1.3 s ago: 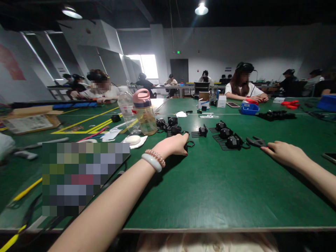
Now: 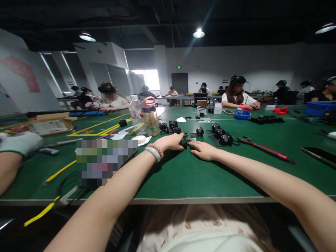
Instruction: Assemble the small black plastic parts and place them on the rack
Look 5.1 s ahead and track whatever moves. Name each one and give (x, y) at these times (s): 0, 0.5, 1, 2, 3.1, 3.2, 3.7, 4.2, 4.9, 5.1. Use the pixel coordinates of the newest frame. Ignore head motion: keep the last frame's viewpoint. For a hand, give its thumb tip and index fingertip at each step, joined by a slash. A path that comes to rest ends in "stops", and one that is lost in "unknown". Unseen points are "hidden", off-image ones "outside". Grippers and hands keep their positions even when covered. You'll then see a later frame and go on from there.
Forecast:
small black plastic assembly with cord: (185, 143) (190, 146) (189, 146) (192, 146) (195, 147) stops
left hand: (185, 150)/(185, 137) (190, 153)/(191, 140) (191, 153)/(192, 139) (195, 153)/(193, 144) (197, 154)/(195, 145) (197, 154)/(195, 144) (198, 155)/(196, 145) stops
right hand: (192, 152)/(188, 144) (194, 151)/(192, 146) (194, 151)/(191, 143) (200, 150)/(196, 149) (202, 151)/(199, 150) (202, 151)/(200, 151) (202, 153)/(200, 153) (202, 153)/(200, 153) (201, 154)/(198, 145) (202, 155)/(197, 142)

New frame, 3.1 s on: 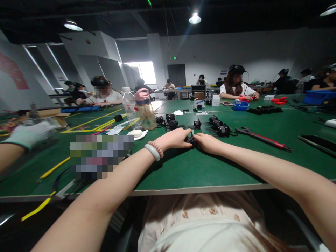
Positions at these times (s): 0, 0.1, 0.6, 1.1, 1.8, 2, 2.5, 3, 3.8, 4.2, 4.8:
left hand: (193, 147)/(191, 137) (193, 146)/(191, 137) (194, 147)/(192, 137) (193, 146)/(194, 136) (194, 146)/(193, 137) (194, 147)/(193, 136) (193, 148)/(197, 132) stops
right hand: (198, 143)/(195, 142) (198, 143)/(196, 143) (198, 145)/(196, 145) (198, 145)/(196, 145) (197, 146)/(194, 137) (198, 147)/(193, 135) (198, 150)/(193, 135) (197, 150)/(193, 137) (198, 149)/(195, 142) stops

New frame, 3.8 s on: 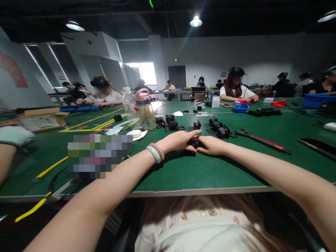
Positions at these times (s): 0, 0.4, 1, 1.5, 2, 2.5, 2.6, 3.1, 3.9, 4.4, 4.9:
left hand: (195, 153)/(201, 132) (196, 152)/(200, 132) (196, 150)/(199, 133) (195, 154)/(199, 137) (195, 155)/(199, 139) (196, 156)/(199, 134) (196, 156)/(199, 134) (199, 155)/(199, 139) (199, 155)/(199, 141) stops

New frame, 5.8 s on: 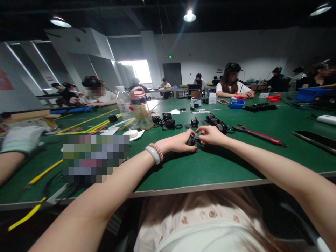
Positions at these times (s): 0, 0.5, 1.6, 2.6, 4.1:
right hand: (201, 138)/(196, 135) (197, 145)/(195, 139) (199, 147)/(195, 140) stops

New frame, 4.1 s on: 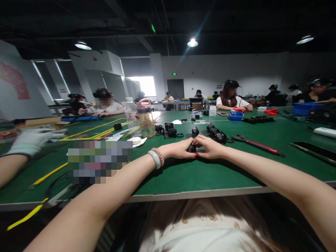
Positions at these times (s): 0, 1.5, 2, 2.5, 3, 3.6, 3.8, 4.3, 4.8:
right hand: (198, 154)/(195, 147) (197, 152)/(195, 146) (197, 150)/(194, 146) (197, 150)/(194, 146) (197, 150)/(193, 145) (198, 150)/(194, 145) (197, 150)/(193, 145) stops

